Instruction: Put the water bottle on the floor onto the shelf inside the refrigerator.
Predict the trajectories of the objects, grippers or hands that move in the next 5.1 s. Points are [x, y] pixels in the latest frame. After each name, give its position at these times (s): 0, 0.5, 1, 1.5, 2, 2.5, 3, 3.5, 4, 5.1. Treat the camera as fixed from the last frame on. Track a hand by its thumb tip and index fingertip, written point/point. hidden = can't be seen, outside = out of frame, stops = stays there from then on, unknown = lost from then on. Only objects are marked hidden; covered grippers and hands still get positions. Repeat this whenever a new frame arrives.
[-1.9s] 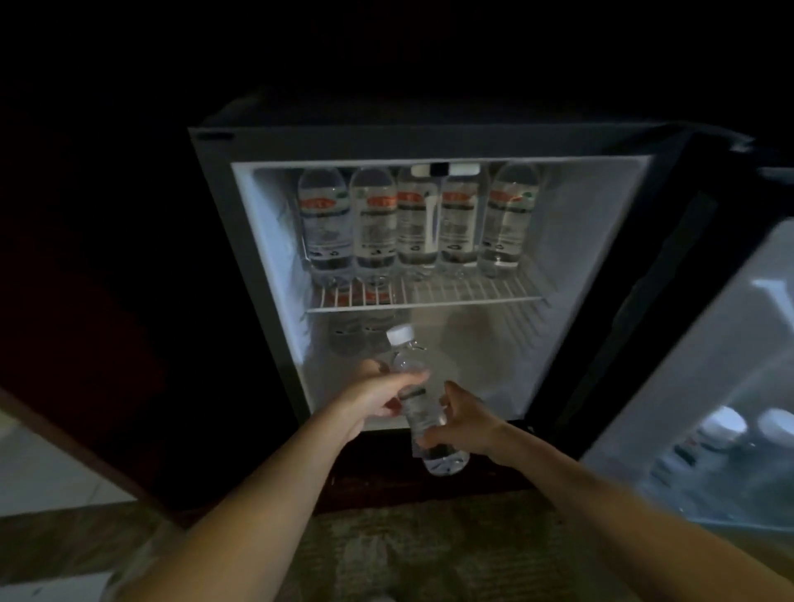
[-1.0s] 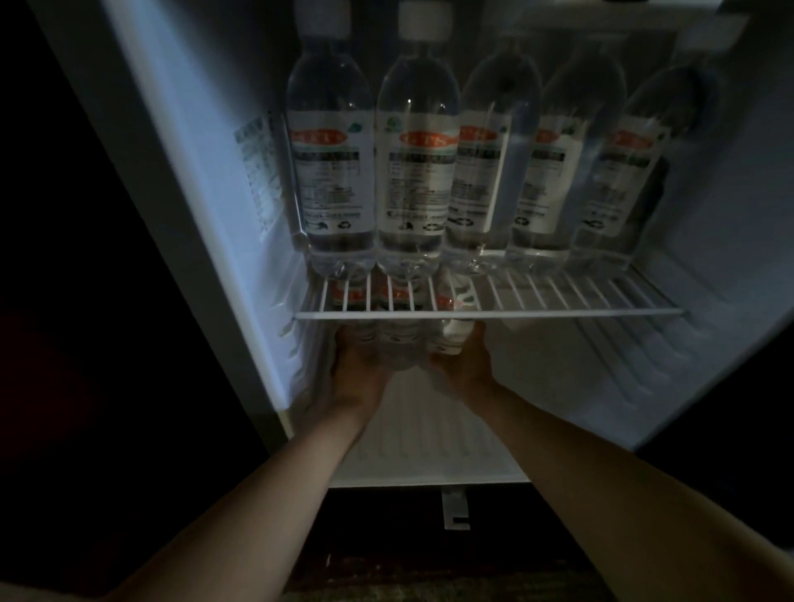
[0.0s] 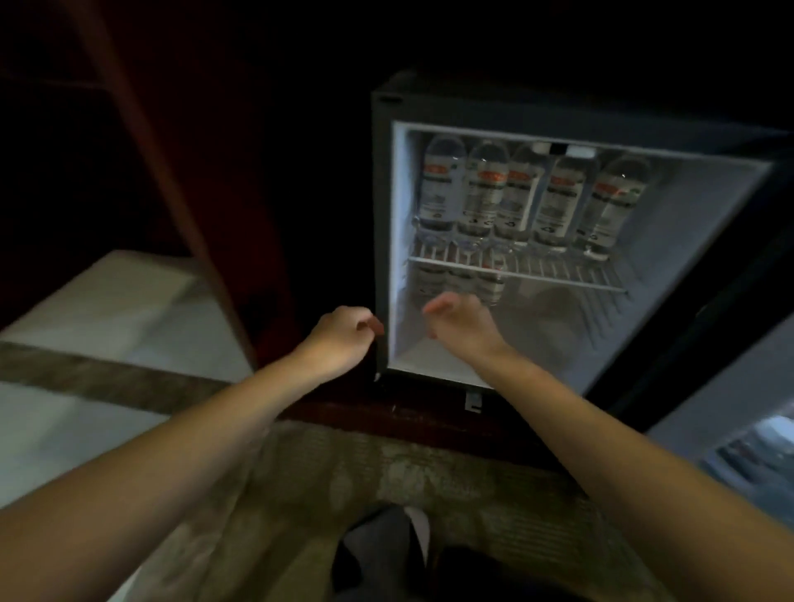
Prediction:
clear water bottle with white cap: hidden outside outside outside outside [120, 575] [466, 377] [512, 337] [518, 296] [519, 288]
left hand: [367, 325]/[384, 327] outside outside outside outside [52, 553]/[30, 502] [508, 335]/[490, 308] [481, 317]/[486, 305] [456, 310]/[460, 289] [256, 349]/[268, 358]
right hand: [435, 313]/[420, 317] outside outside outside outside outside/[89, 516] [440, 400]/[457, 344] [495, 342]/[514, 324] [501, 300]/[520, 289] [357, 332]/[356, 341]

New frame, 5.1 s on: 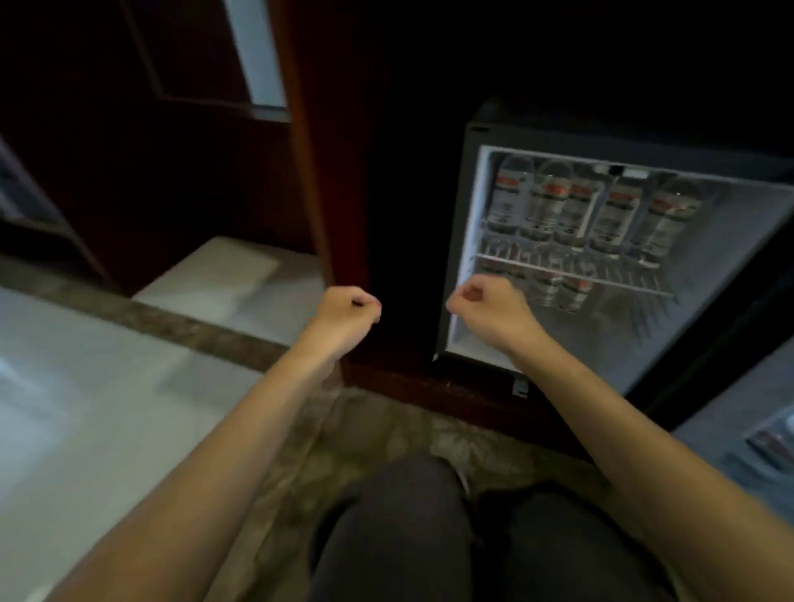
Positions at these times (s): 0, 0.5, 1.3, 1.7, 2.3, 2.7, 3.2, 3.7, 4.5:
clear water bottle with white cap: hidden hidden outside hidden hidden [345, 444] [567, 326] [578, 327] [598, 301]
left hand: [372, 305]/[385, 310] outside outside outside outside [396, 314]/[379, 307] [580, 303]/[579, 283] [553, 309]/[562, 294] [526, 303]/[522, 284]
right hand: [448, 297]/[445, 304] outside outside outside outside [327, 425]/[349, 350] [526, 359]/[522, 319] [556, 338]/[573, 321] [578, 306]/[609, 308]

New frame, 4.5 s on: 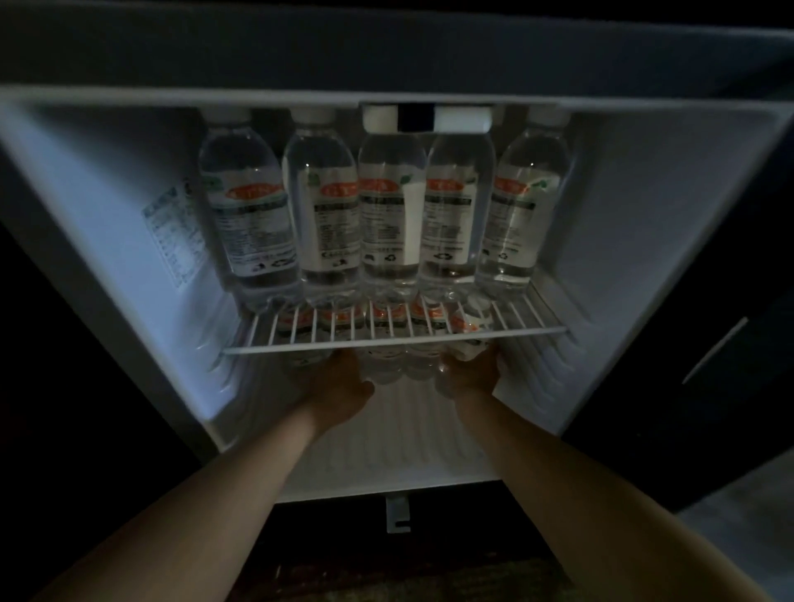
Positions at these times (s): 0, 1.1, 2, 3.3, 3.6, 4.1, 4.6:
left hand: [368, 379]/[357, 343] [346, 383]/[342, 341] unknown
right hand: [442, 352]/[479, 339] [470, 356]/[478, 345] unknown

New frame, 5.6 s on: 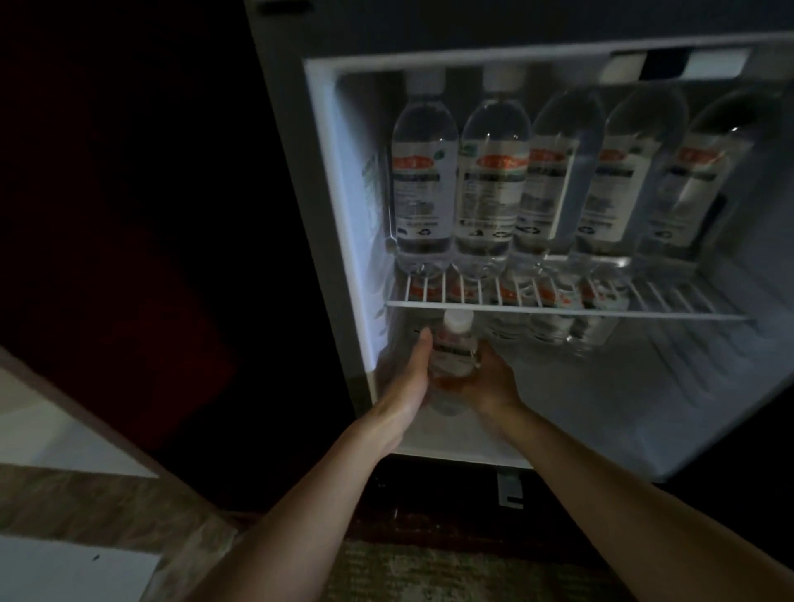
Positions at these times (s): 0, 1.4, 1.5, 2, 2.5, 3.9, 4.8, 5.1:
clear water bottle with white cap: [453, 360] [423, 324] stops
clear water bottle with white cap: hidden hidden hidden hidden hidden hidden [494, 513] [490, 413]
left hand: [434, 321]/[442, 329] [63, 582]/[125, 570] outside unknown
right hand: [432, 375]/[452, 348] [337, 513]/[308, 538] outside unknown

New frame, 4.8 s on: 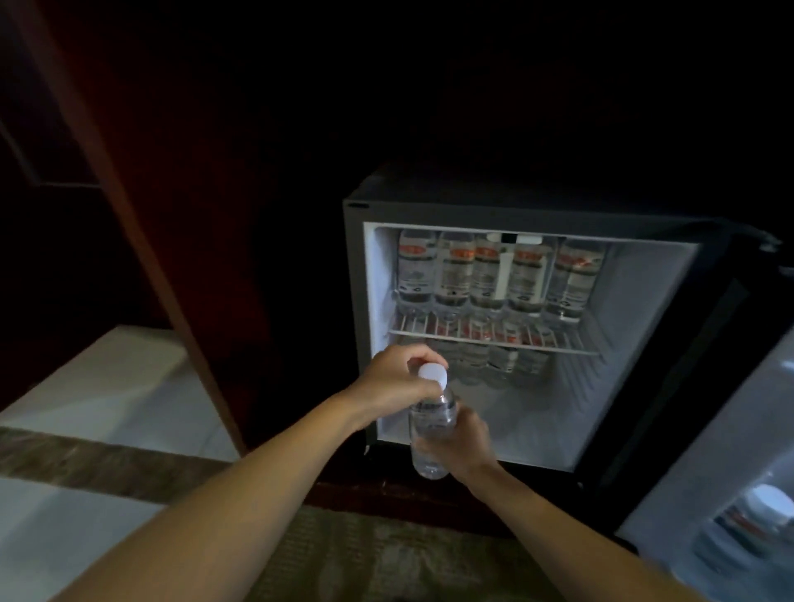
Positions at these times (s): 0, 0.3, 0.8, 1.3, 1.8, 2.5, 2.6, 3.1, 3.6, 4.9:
clear water bottle with white cap: [432, 422] [448, 401] [448, 360] stops
clear water bottle with white cap: outside outside outside outside outside outside outside outside outside [334, 497]
left hand: [441, 388]/[450, 373] [404, 390]/[417, 386] [416, 375]/[415, 368] [413, 380]/[416, 367] [392, 392]/[399, 380] outside outside outside outside [375, 435]/[350, 414]
right hand: [412, 434]/[428, 410] [435, 406]/[447, 395] [436, 377]/[453, 360] [431, 382]/[455, 362] [434, 412]/[443, 384] outside outside unknown

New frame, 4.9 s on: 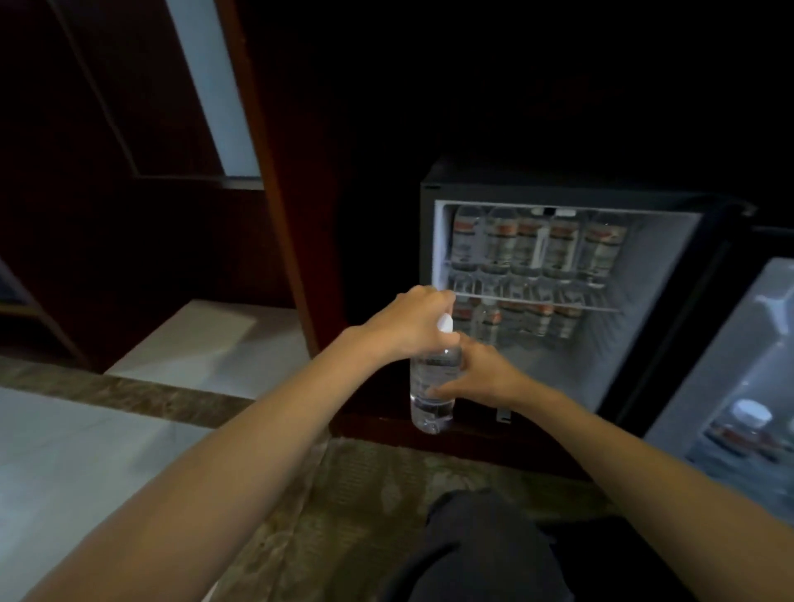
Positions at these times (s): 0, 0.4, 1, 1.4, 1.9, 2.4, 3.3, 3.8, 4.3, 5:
clear water bottle with white cap: [434, 375] [512, 350] [517, 333] [514, 323] stops
clear water bottle with white cap: outside outside outside outside outside outside outside outside outside [247, 551]
left hand: [464, 332]/[448, 319] [533, 328]/[517, 320] [489, 340]/[485, 327] [485, 332]/[486, 326] [478, 331]/[484, 330] [420, 340]/[424, 335] outside outside outside [214, 538]/[195, 537]
right hand: [424, 388]/[428, 339] [494, 367]/[501, 337] [507, 349]/[517, 327] [505, 339]/[517, 317] [511, 350]/[532, 331] [471, 355]/[463, 344] outside outside outside outside/[203, 595]

